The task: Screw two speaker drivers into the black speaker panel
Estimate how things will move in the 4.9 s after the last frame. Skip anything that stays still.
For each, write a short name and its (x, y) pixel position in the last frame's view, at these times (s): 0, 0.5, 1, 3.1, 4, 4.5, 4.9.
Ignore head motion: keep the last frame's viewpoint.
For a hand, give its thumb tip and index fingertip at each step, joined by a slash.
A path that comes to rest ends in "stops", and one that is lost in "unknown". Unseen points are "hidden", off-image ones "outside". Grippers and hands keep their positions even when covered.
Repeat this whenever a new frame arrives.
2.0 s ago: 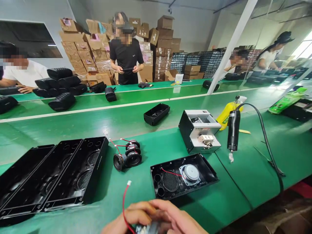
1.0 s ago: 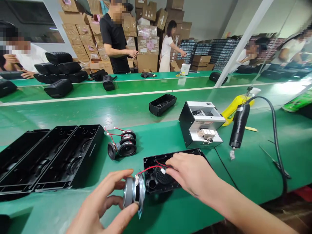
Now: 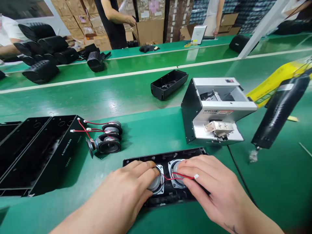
silver speaker driver with red wire: (154, 180) (156, 176) (155, 177) (168, 186) stops
black speaker panel: (167, 179) (166, 179) (166, 179) (179, 192) stops
left hand: (147, 187)/(160, 180) (157, 182)/(163, 175) (155, 186)/(163, 180) unknown

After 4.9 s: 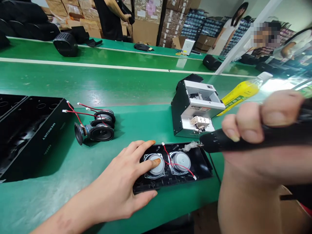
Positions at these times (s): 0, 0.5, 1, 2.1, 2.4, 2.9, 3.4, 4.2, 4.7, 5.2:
black electric screwdriver: (259, 92) (240, 99) (205, 95) (196, 85) (189, 100) outside outside (262, 91) (227, 104) (207, 95)
left hand: (150, 188)/(160, 165) (152, 184)/(161, 164) (153, 181)/(165, 164) (152, 182)/(162, 165) (152, 181)/(163, 164) (144, 189)/(154, 162) (145, 174)/(158, 161) (139, 185)/(154, 169) (144, 195)/(155, 170) (146, 190)/(156, 169)

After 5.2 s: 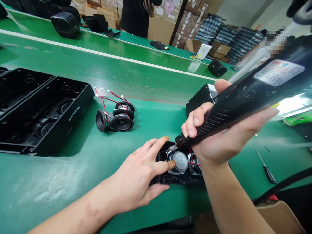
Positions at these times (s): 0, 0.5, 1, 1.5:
black electric screwdriver: (249, 99) (248, 102) (248, 104) (253, 106)
right hand: outside/(215, 83) (300, 94)/(213, 83) (299, 103)/(210, 90) unknown

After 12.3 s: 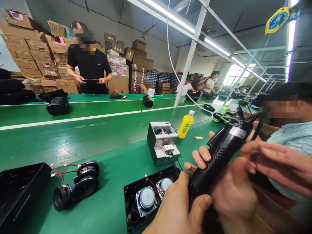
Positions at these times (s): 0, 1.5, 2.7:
black electric screwdriver: (218, 156) (185, 119) (147, 180)
left hand: (211, 199)/(202, 177) (144, 229)/(141, 193) (144, 233)/(145, 202)

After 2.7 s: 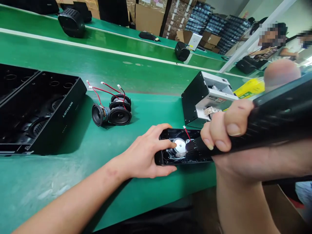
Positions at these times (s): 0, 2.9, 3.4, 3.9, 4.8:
black electric screwdriver: (263, 122) hidden hidden (238, 133) (244, 133)

